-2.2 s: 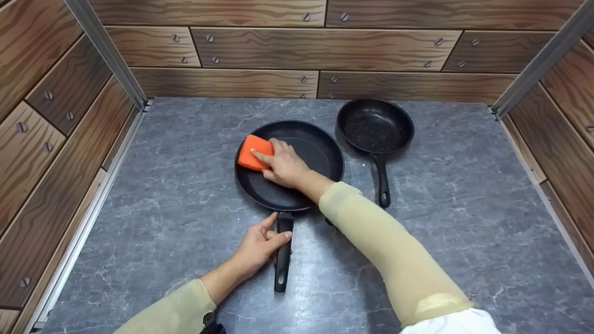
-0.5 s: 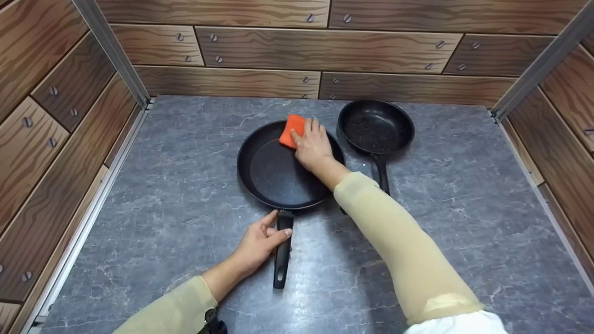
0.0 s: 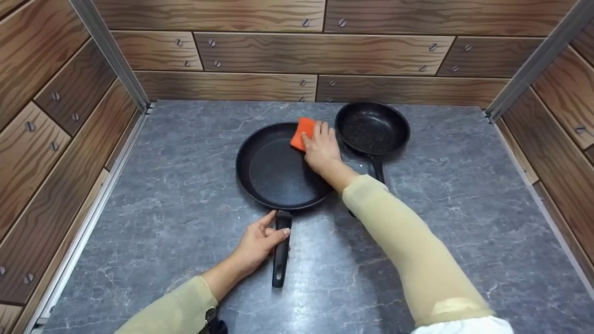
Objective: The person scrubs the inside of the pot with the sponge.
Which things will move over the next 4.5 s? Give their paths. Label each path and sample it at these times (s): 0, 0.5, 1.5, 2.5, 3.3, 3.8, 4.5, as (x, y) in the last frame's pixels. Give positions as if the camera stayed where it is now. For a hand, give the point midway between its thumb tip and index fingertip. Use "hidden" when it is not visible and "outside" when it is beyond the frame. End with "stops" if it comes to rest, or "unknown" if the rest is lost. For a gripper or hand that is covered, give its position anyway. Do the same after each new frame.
orange sponge: (305, 135) (316, 137) (327, 142) (329, 148) (332, 163) (330, 170) (325, 181)
right hand: (314, 148) (323, 148) (335, 153) (338, 163) (341, 176) (339, 181) (334, 191)

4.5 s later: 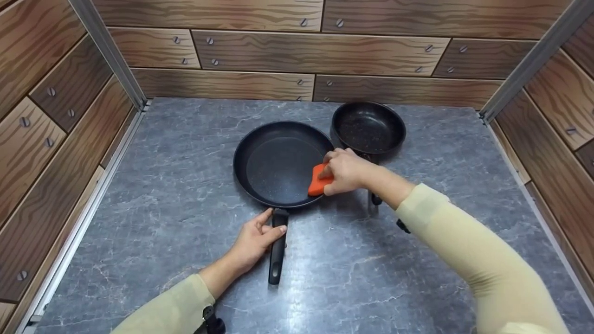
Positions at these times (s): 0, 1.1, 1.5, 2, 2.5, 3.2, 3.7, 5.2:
orange sponge: (322, 180) (293, 193) (278, 191) (267, 185) (260, 176) (258, 159) (272, 149) (304, 155)
right hand: (331, 190) (302, 201) (288, 200) (276, 195) (269, 186) (267, 170) (279, 159) (312, 167)

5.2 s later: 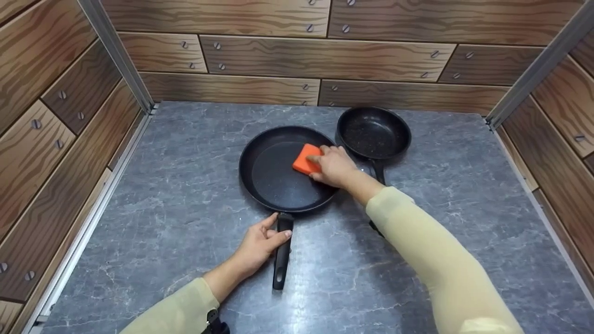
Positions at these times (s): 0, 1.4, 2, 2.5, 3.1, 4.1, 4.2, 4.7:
orange sponge: (309, 160) (308, 183) (296, 190) (284, 189) (274, 182) (271, 172) (272, 171) (279, 164)
right hand: (317, 171) (317, 194) (305, 201) (293, 201) (283, 194) (280, 184) (281, 182) (288, 175)

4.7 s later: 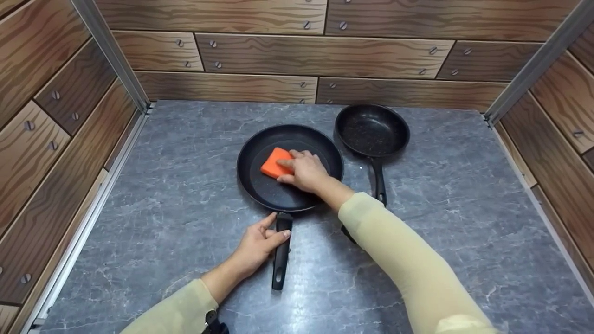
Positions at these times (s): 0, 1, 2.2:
orange sponge: (278, 163) (319, 157) (410, 171)
right hand: (287, 174) (326, 167) (416, 181)

